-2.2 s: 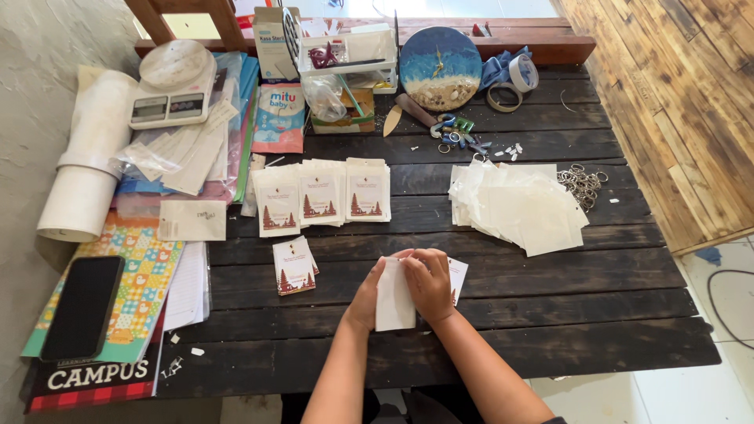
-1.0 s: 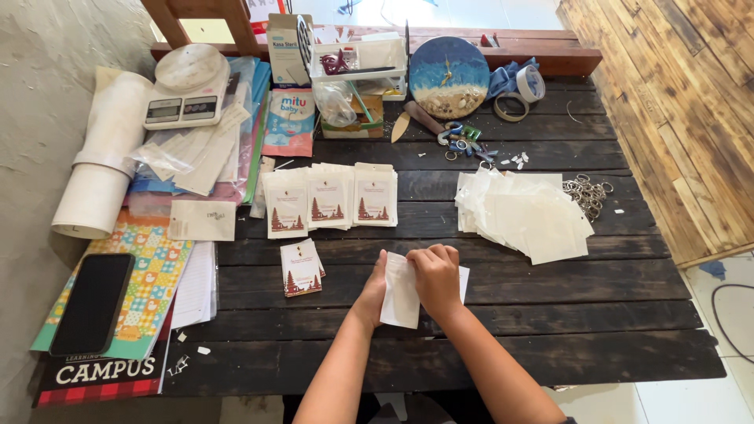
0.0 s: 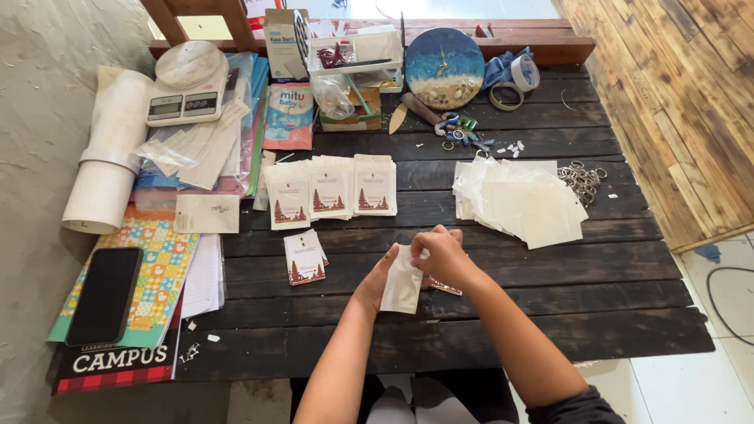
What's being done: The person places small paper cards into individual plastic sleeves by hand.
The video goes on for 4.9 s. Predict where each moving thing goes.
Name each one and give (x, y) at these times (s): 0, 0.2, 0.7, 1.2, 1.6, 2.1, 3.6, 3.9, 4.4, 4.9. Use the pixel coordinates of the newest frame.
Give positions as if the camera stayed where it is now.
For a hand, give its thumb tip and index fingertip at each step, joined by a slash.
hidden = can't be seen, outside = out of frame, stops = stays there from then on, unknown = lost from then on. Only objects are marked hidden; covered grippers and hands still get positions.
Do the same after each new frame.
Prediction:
white plastic sleeve: (403, 280) (402, 281) (401, 280) (404, 282) (405, 279) (404, 280) (400, 282) (401, 284) (399, 266) (397, 264)
paper card with red temple print: (443, 278) (443, 278) (443, 278) (443, 278) (443, 278) (446, 269) (425, 219) (423, 218) (434, 207) (422, 212)
left hand: (402, 240)/(426, 253) (401, 243)/(423, 254) (398, 248)/(418, 255) (404, 251)/(419, 256) (401, 238)/(424, 249) (394, 242)/(426, 251) (387, 241)/(425, 255) (389, 242)/(426, 256) (393, 224)/(426, 244) (395, 222)/(426, 242)
right hand: (414, 265)/(417, 255) (417, 268)/(419, 259) (410, 266)/(411, 263) (420, 269)/(417, 266) (426, 251)/(421, 231) (446, 287)/(454, 250) (441, 209)/(440, 208) (429, 213)/(430, 208) (434, 209)/(437, 200) (437, 207)/(441, 198)

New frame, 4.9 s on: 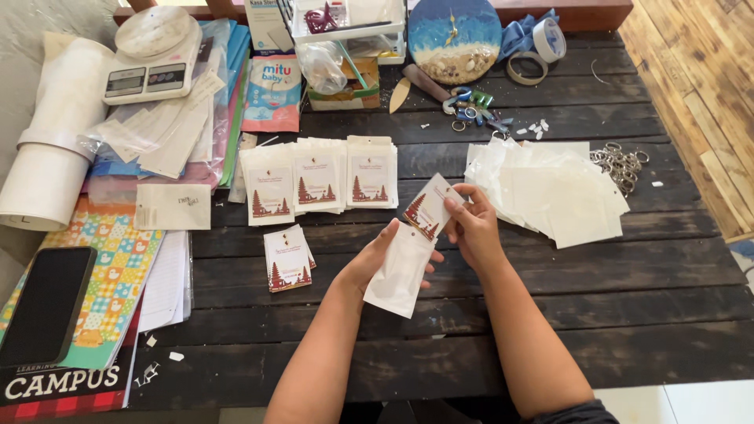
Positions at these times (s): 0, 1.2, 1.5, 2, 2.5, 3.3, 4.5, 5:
paper card with red temple print: (432, 206) (443, 213) (438, 221) (439, 224) (436, 224) (435, 218) (433, 230) (439, 237)
left hand: (397, 218)/(435, 243) (404, 217)/(439, 245) (411, 220)/(440, 249) (416, 221)/(442, 248) (411, 220)/(446, 250) (404, 215)/(445, 238) (409, 228)/(439, 230) (412, 229)/(443, 232)
right hand: (448, 199)/(453, 188) (437, 224)/(445, 207) (430, 230)/(439, 211) (437, 233)/(440, 218) (432, 235)/(435, 218) (432, 231)/(435, 215) (433, 235)/(434, 226) (437, 241)/(435, 234)

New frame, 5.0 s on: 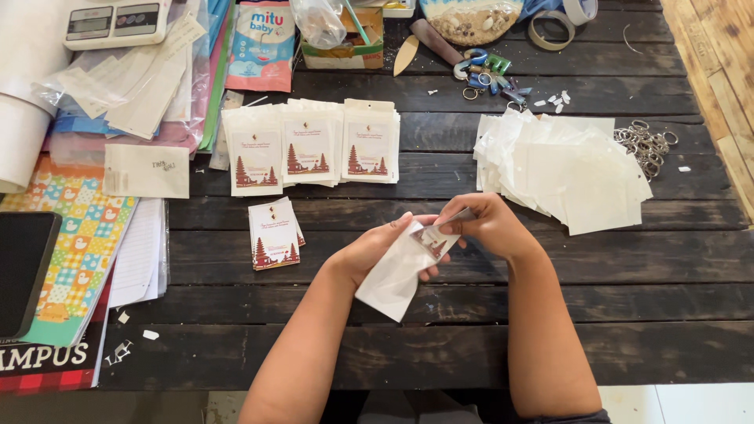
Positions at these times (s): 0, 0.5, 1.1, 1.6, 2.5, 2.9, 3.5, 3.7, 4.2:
white plastic sleeve: (395, 271) (396, 265) (402, 264) (404, 260) (403, 258) (403, 260) (404, 268) (402, 249) (409, 260)
paper card with red temple print: (443, 231) (421, 217) (410, 235) (411, 239) (405, 247) (403, 268) (402, 281) (401, 258) (408, 272)
left hand: (411, 215)/(445, 219) (404, 201)/(439, 220) (397, 198)/(435, 203) (379, 190)/(431, 198) (385, 191)/(425, 197) (392, 200)/(422, 209) (386, 196)/(422, 201) (388, 185)/(423, 192) (399, 197)/(426, 198)
right hand: (438, 230)/(436, 222) (429, 203)/(428, 180) (421, 216)/(421, 206) (415, 219)/(415, 206) (407, 222)/(408, 215) (403, 235)/(409, 234) (400, 259)/(404, 243) (402, 241)/(407, 230) (407, 242)/(414, 235)

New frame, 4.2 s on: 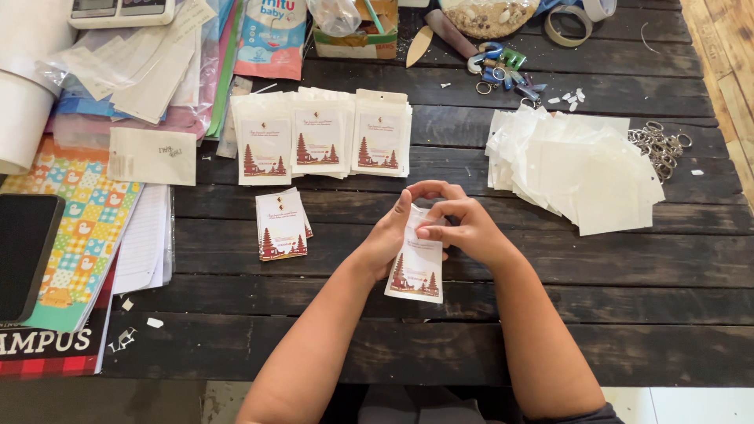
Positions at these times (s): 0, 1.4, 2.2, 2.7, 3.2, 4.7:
white plastic sleeve: (417, 254) (425, 233) (412, 228) (414, 213) (412, 217) (421, 190)
paper card with red temple print: (416, 266) (425, 242) (410, 240) (414, 225) (411, 229) (421, 199)
left hand: (409, 190)/(435, 192) (430, 203)/(424, 205) (401, 188)/(409, 195) (392, 180)/(392, 185) (383, 178)/(398, 196) (376, 182)/(395, 189)
right hand: (416, 235)/(423, 229) (432, 192)/(437, 210) (422, 213)/(423, 206) (436, 204)/(439, 195) (435, 208)/(437, 202) (447, 193)/(457, 169)

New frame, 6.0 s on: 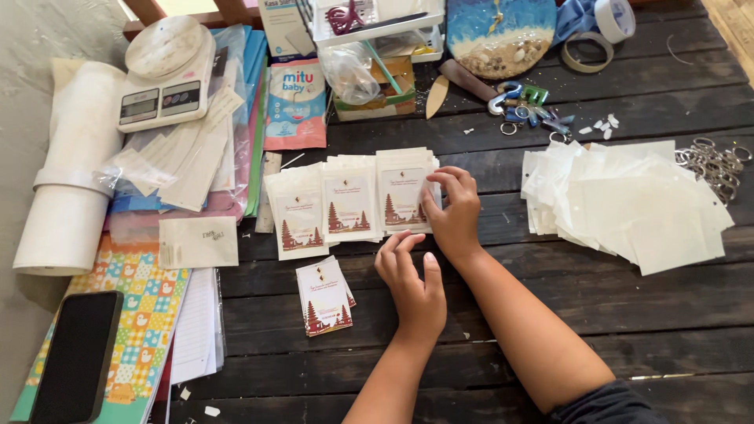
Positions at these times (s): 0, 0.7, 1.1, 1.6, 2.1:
white plastic sleeve: (674, 226) (674, 226) (674, 226) (667, 232) (729, 254)
left hand: (427, 256)/(423, 239) (430, 264)/(426, 244) (439, 270)/(442, 255) (439, 271)/(448, 259) (438, 271)/(448, 262)
right hand: (425, 190)/(429, 180) (476, 243)/(469, 237) (642, 276)/(639, 265) (625, 271)/(667, 246) (737, 279)/(741, 280)

